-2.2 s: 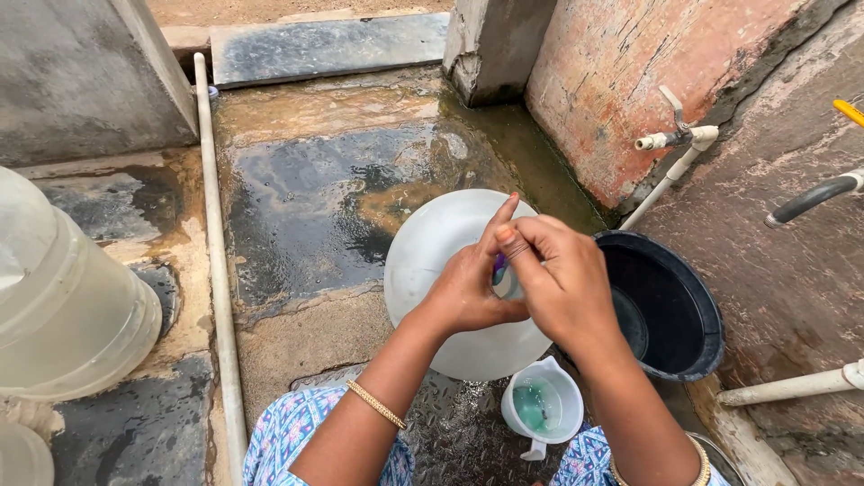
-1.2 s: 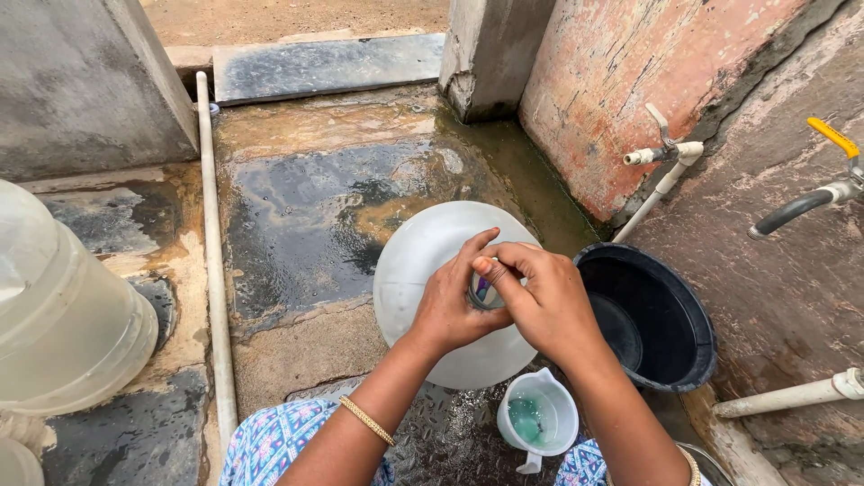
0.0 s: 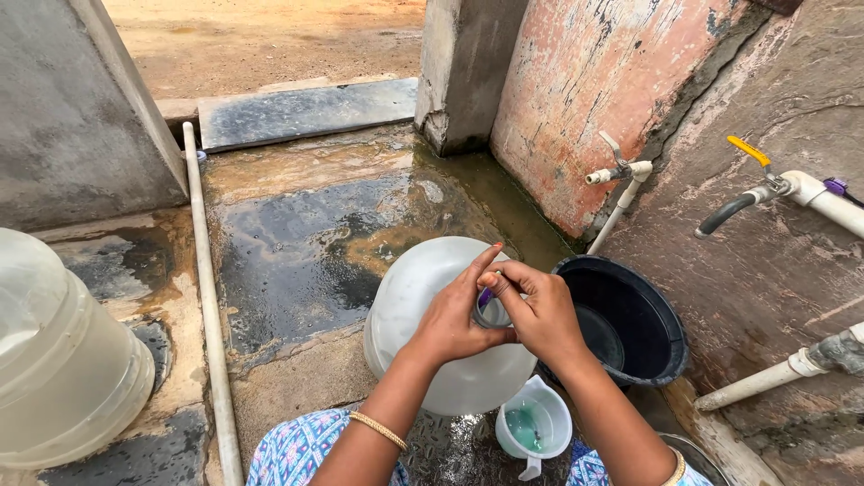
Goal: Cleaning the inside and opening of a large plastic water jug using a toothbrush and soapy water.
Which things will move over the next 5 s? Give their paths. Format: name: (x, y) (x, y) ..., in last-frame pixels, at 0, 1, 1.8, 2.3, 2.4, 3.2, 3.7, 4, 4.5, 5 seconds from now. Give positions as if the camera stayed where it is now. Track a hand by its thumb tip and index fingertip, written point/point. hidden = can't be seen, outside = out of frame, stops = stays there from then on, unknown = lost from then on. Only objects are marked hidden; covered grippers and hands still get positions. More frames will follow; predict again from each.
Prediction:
large translucent water jug with blue tap: (454, 325) (466, 322) (473, 329) (473, 327) (469, 326) (470, 316) stops
purple and teal toothbrush: (486, 296) (504, 296) (507, 302) (508, 306) (510, 305) (497, 302) (500, 301) (504, 297) (485, 304) (488, 293)
left hand: (518, 327)/(501, 257) (521, 332)/(510, 274) (521, 355)/(516, 271) (521, 347)/(511, 269) (520, 348)/(509, 268) (514, 326)/(519, 283) (514, 327)/(502, 300) (508, 320)/(499, 294) (509, 320)/(502, 290) (513, 321)/(491, 273)
right hand: (489, 275)/(483, 275) (512, 283)/(509, 283) (490, 311)/(485, 315) (518, 281)/(509, 283) (527, 278)/(515, 283) (498, 288)/(495, 284) (512, 272)/(506, 274) (506, 276)/(500, 278) (504, 266)/(499, 270) (491, 273)/(490, 267)

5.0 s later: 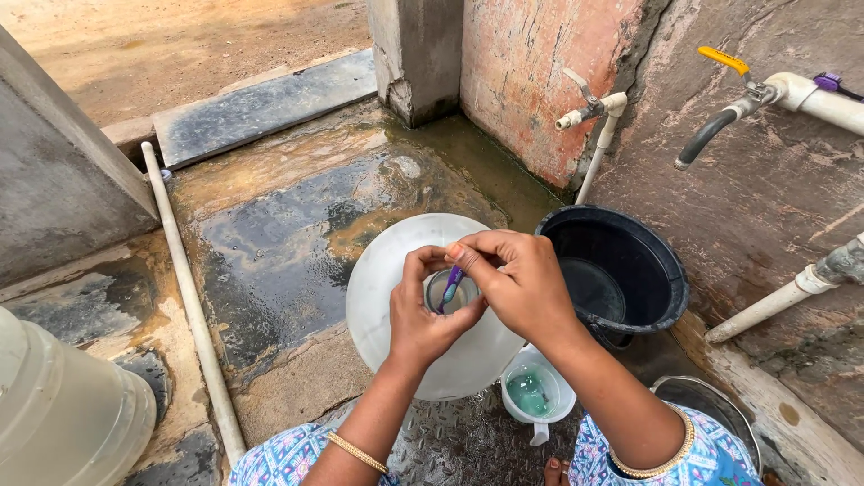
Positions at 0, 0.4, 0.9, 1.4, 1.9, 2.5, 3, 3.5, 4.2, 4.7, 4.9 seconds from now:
purple and teal toothbrush: (452, 282) (454, 288) (456, 296) (467, 305) (452, 309) (457, 312) (463, 305) (469, 298) (459, 306) (459, 297) (456, 299)
left hand: (487, 305)/(457, 257) (477, 287)/(454, 246) (478, 290)/(469, 267) (485, 301)/(477, 277) (488, 300)/(473, 285) (497, 324)/(477, 288) (481, 306)/(470, 254) (489, 317)/(481, 283) (476, 322)/(471, 283) (478, 313)/(458, 263) (473, 316)/(461, 259)
right hand: (451, 261)/(452, 253) (448, 274)/(445, 266) (459, 291)/(458, 286) (456, 284)/(460, 291) (461, 277)/(454, 303) (476, 270)/(468, 303) (464, 285)/(464, 297) (478, 283)/(468, 281) (454, 290)/(453, 289) (453, 281)/(454, 277) (455, 282)/(454, 280)

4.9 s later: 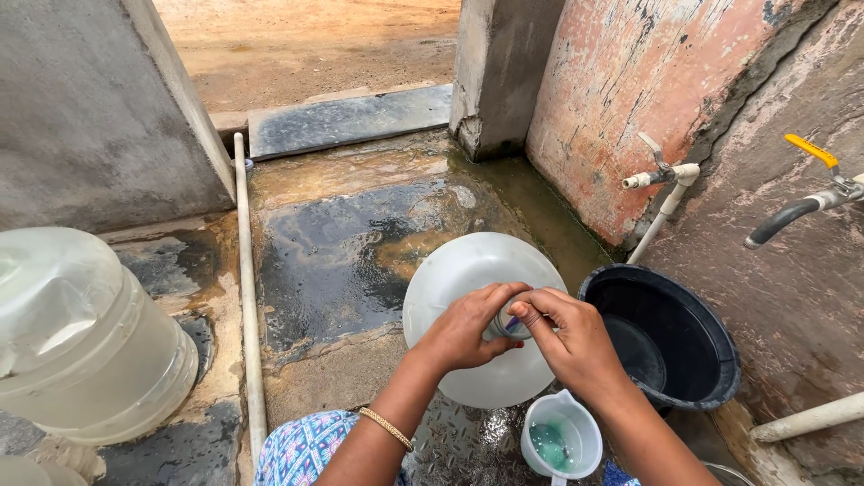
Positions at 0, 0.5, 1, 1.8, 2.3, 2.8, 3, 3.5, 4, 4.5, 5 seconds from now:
large translucent water jug with blue tap: (486, 320) (488, 320) (487, 319) (488, 320) (487, 317) (486, 323) (482, 321) (482, 322) (482, 321) (497, 328) (497, 334)
purple and teal toothbrush: (513, 323) (531, 322) (503, 324) hidden hidden (512, 311) (506, 321) (510, 331) (498, 326) (506, 324) (508, 330)
right hand: (517, 306)/(513, 304) (540, 304)/(538, 302) (519, 303)/(519, 303) (509, 317)/(510, 317) (499, 308)/(502, 311) (502, 314)/(502, 309) (510, 310)/(509, 303) (511, 331)/(507, 327) (505, 308)/(504, 311) (509, 298)/(503, 311) (510, 309)/(509, 316)

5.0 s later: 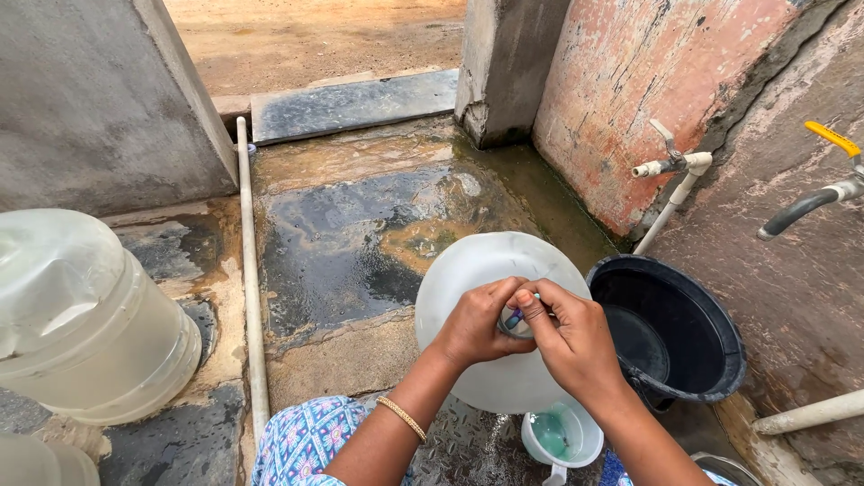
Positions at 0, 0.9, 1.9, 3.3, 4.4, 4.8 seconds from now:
large translucent water jug with blue tap: (504, 321) (485, 310) (488, 305) (484, 321) (486, 314) (481, 315)
purple and teal toothbrush: (516, 317) (524, 314) hidden (529, 305) (510, 302) (515, 304)
left hand: (539, 330)/(530, 287) (536, 320)/(528, 284) (517, 304)/(503, 254) (534, 320)/(525, 284) (530, 321)/(512, 255) (532, 332)/(535, 276)
right hand: (518, 296)/(517, 303) (531, 311)/(523, 315) (510, 292)/(513, 290) (555, 275)/(538, 276) (509, 284)/(504, 290) (514, 291)/(510, 293)

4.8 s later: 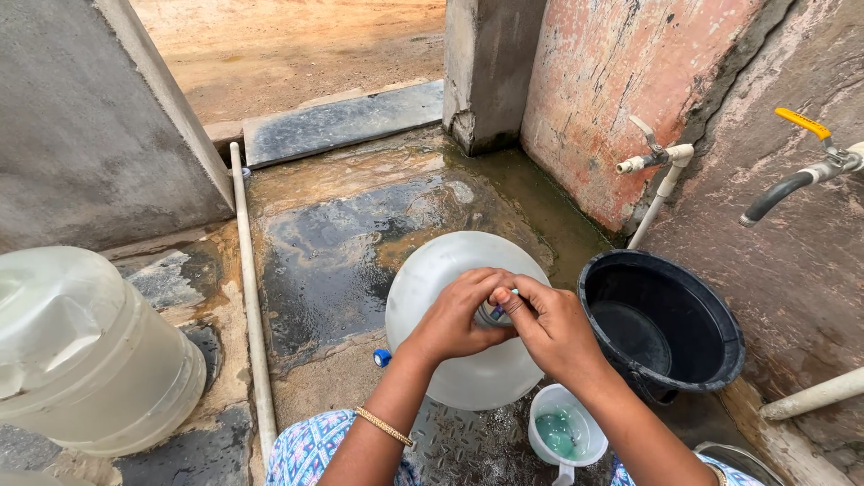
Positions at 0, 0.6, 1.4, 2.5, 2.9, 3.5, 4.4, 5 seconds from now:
large translucent water jug with blue tap: (468, 320) (467, 320) (471, 325) (479, 327) (476, 327) (481, 324) (489, 326) (481, 324)
purple and teal toothbrush: (501, 308) (495, 312) (524, 355) (532, 332) (511, 332) (517, 331) (526, 330) (511, 326)
left hand: (519, 334)/(519, 279) (528, 316)/(517, 291) (537, 345)/(529, 299) (533, 344)/(528, 309) (532, 344)/(525, 306) (537, 335)/(525, 300) (547, 337)/(536, 308) (529, 319)/(532, 303)
right hand: (498, 295)/(496, 297) (514, 291)/(503, 293) (568, 304)/(537, 308) (568, 295)/(543, 307) (526, 304)/(516, 317) (504, 306)/(506, 308) (535, 309)/(524, 305) (491, 336)/(490, 325)

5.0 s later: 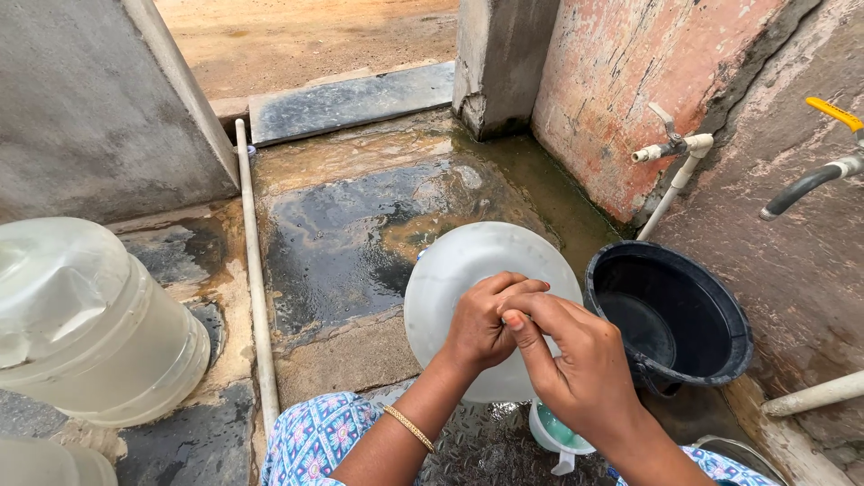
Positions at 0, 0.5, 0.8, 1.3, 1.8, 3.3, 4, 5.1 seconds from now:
left hand: (543, 308)/(545, 292) (521, 296)/(537, 283) (524, 303)/(539, 288) (531, 303)/(541, 295) (547, 319)/(539, 288) (545, 333)/(539, 291) (550, 324)/(542, 297) (544, 336)/(540, 304)

